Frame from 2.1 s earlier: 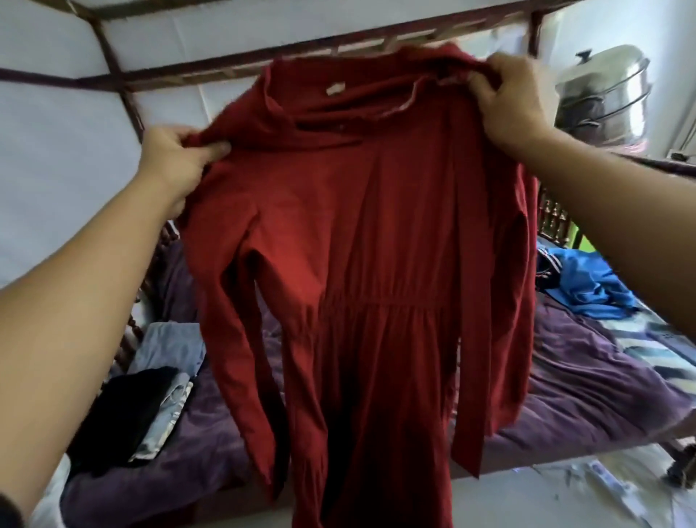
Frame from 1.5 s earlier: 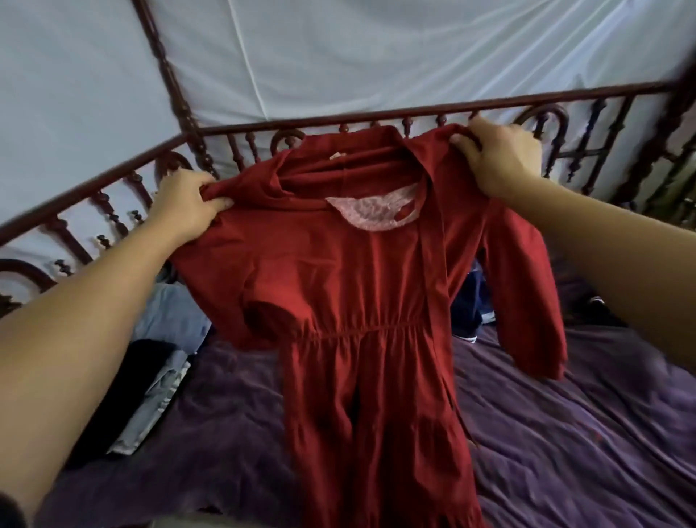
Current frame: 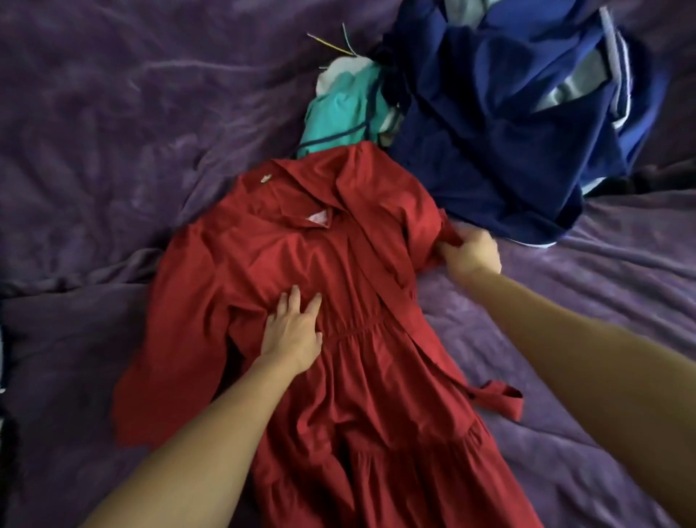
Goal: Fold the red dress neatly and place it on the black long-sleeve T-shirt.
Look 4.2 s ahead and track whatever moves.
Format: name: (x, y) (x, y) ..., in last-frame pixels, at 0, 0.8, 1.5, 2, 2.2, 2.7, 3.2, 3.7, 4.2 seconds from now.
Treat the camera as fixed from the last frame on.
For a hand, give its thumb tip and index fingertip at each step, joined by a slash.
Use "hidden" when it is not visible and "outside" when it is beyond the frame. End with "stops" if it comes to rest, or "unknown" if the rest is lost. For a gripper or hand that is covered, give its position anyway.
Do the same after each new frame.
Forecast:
red long-sleeve dress: (343, 337) (331, 360) (315, 384) (303, 423) (345, 407) (342, 398) (353, 404) (403, 495) outside
left hand: (320, 330)/(317, 289) (264, 341)/(261, 323) (178, 443)/(115, 412) (184, 449)/(175, 418) (296, 477)/(303, 457) (254, 337)/(230, 317) (347, 526)/(344, 477) outside outside
right hand: (438, 244)/(446, 236) (413, 402)/(427, 374) (443, 417)/(442, 387) (372, 470)/(377, 460) (435, 486)/(434, 479) (358, 477)/(357, 439) (474, 522)/(482, 469) outside outside

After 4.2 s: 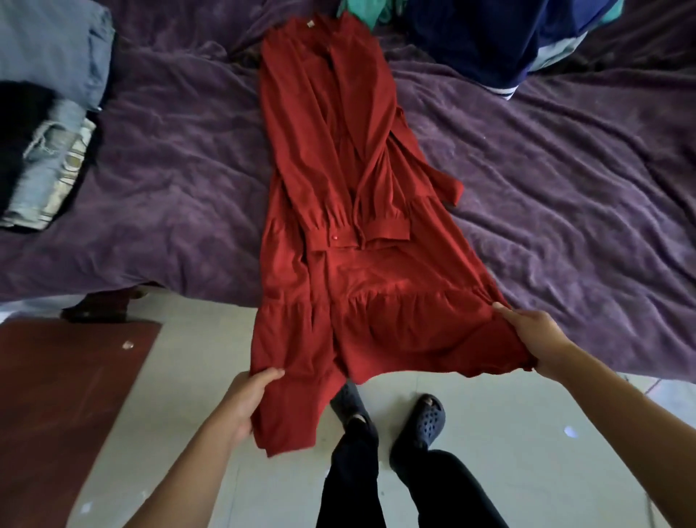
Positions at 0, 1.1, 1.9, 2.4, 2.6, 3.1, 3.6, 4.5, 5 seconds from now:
red long-sleeve dress: (353, 223) (375, 201) (362, 168) (352, 159) (352, 154) (345, 142) (350, 151) (357, 155) (341, 78)
left hand: (287, 376)/(290, 376) (393, 314)/(376, 315) (289, 201)/(282, 217) (382, 216)/(361, 205) (380, 195)/(372, 199) (323, 162)/(327, 138) (300, 232)/(336, 202) (350, 258)/(371, 226) (295, 72)/(303, 71)
right hand: (489, 305)/(492, 327) (514, 308)/(518, 306) (482, 197)/(472, 202) (419, 221)/(447, 191) (427, 211)/(449, 195) (405, 154)/(415, 126) (464, 194)/(425, 176) (433, 241)/(412, 238) (392, 60)/(379, 54)

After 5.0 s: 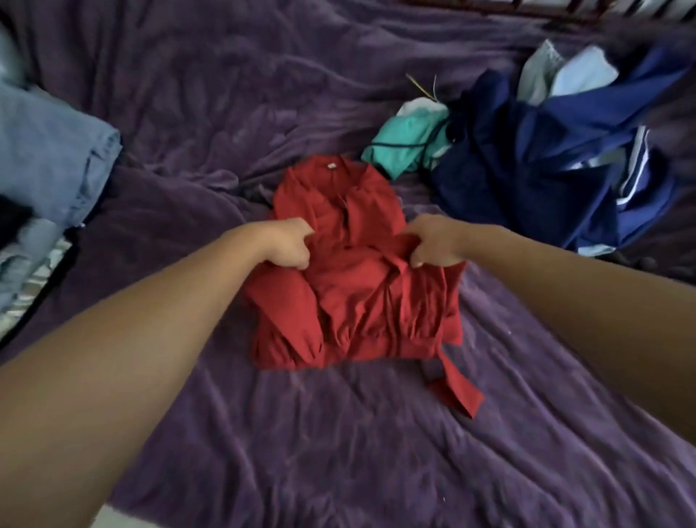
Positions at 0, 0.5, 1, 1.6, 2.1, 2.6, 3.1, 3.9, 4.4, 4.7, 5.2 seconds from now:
red long-sleeve dress: (353, 272) (354, 274) (358, 270) (359, 374) (354, 358) (355, 347) (356, 336) (214, 337) (23, 298) outside (33, 284)
left hand: (301, 264)/(311, 258) (319, 280)/(320, 249) (290, 356)/(317, 307) (290, 500)/(336, 452) (270, 376)/(282, 356) (322, 380)/(317, 341) (293, 399)/(312, 362) outside outside outside outside
right hand: (415, 263)/(401, 246) (364, 284)/(368, 262) (395, 323)/(381, 291) (444, 494)/(421, 464) (431, 345)/(419, 327) (375, 374)/(377, 350) (396, 377)/(380, 348) (219, 311)/(202, 283) outside outside outside

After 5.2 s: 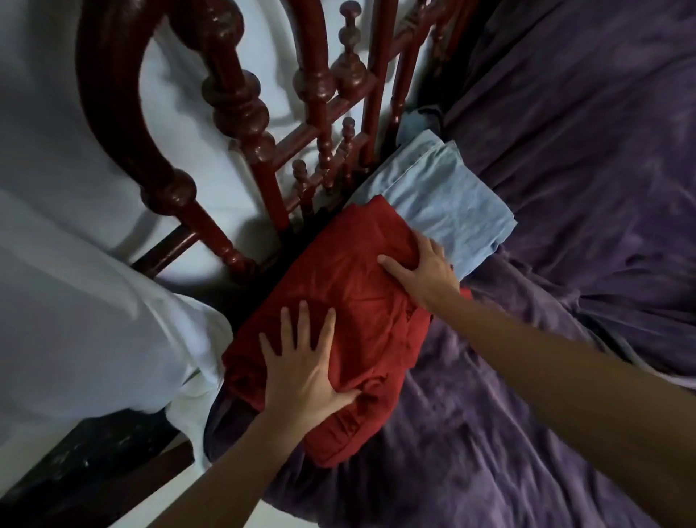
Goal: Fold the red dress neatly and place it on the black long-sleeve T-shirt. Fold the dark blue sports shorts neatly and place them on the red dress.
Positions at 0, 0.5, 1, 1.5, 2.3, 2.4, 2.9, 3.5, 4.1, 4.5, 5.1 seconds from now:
red long-sleeve dress: (343, 316) (320, 296) (317, 298) (441, 322) stops
left hand: (360, 400)/(324, 322) (331, 357)/(306, 288) (334, 367)/(305, 315) (516, 448)/(507, 439) outside outside outside outside outside outside outside
right hand: (379, 258)/(410, 234) (378, 240)/(394, 212) (345, 285)/(346, 247) (647, 444)/(644, 424) outside outside outside outside outside outside outside

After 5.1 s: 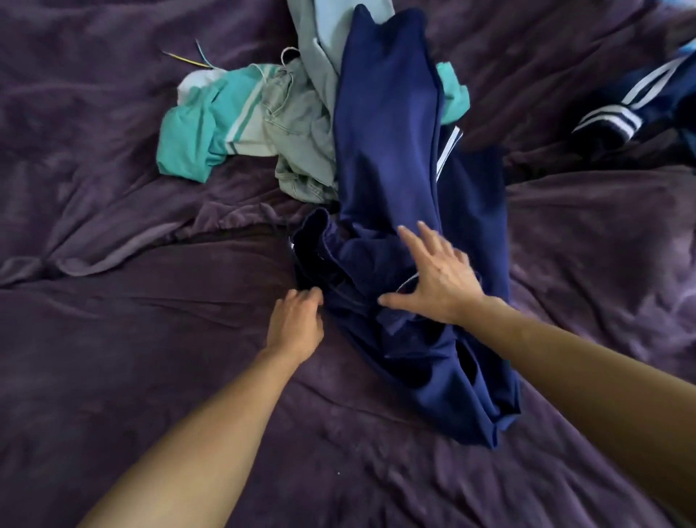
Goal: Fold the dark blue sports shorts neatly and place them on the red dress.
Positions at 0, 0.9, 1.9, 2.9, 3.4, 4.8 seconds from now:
dark blue sports pants with white stripes: (408, 272) (407, 336) hidden hidden outside (233, 387)
left hand: (314, 312)/(319, 303) (210, 432)/(245, 428) unknown
right hand: (383, 300)/(402, 226) (544, 412)/(540, 389) unknown

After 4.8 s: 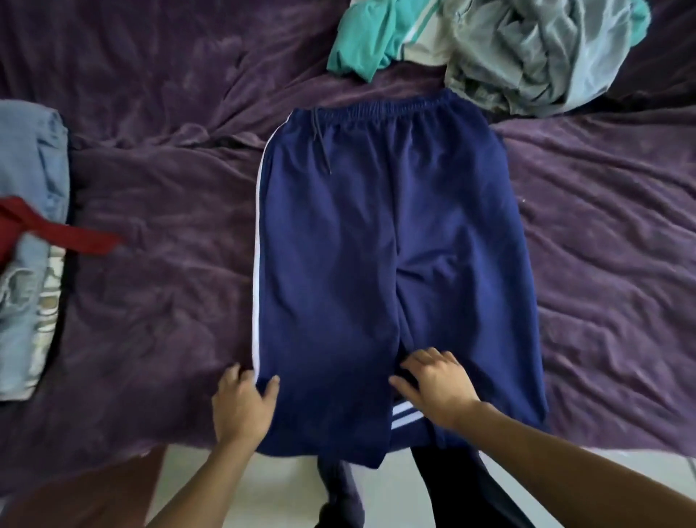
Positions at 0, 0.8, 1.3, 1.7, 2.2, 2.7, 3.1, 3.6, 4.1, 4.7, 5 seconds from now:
dark blue sports pants with white stripes: (394, 272) (391, 258) (399, 255) (404, 250) (401, 319) (380, 360) (393, 298) (388, 279) (413, 268) (462, 273) (458, 274)
left hand: (275, 388)/(254, 392) (315, 286)/(304, 270) (369, 311)/(356, 304) (425, 306)/(404, 313) (345, 439)/(334, 430) (247, 510)/(239, 509) (212, 282)/(206, 295) (263, 184)/(255, 184) (410, 139)/(404, 132) (448, 224)/(444, 205) (418, 331)/(387, 301)
right hand: (390, 373)/(408, 378) (438, 303)/(446, 295) (507, 363)/(505, 371) (499, 415)/(497, 411) outside (390, 497)/(390, 478) (314, 361)/(313, 347) (261, 350)/(285, 312) (433, 345)/(426, 356) (528, 356)/(539, 344) (517, 406)/(536, 393)

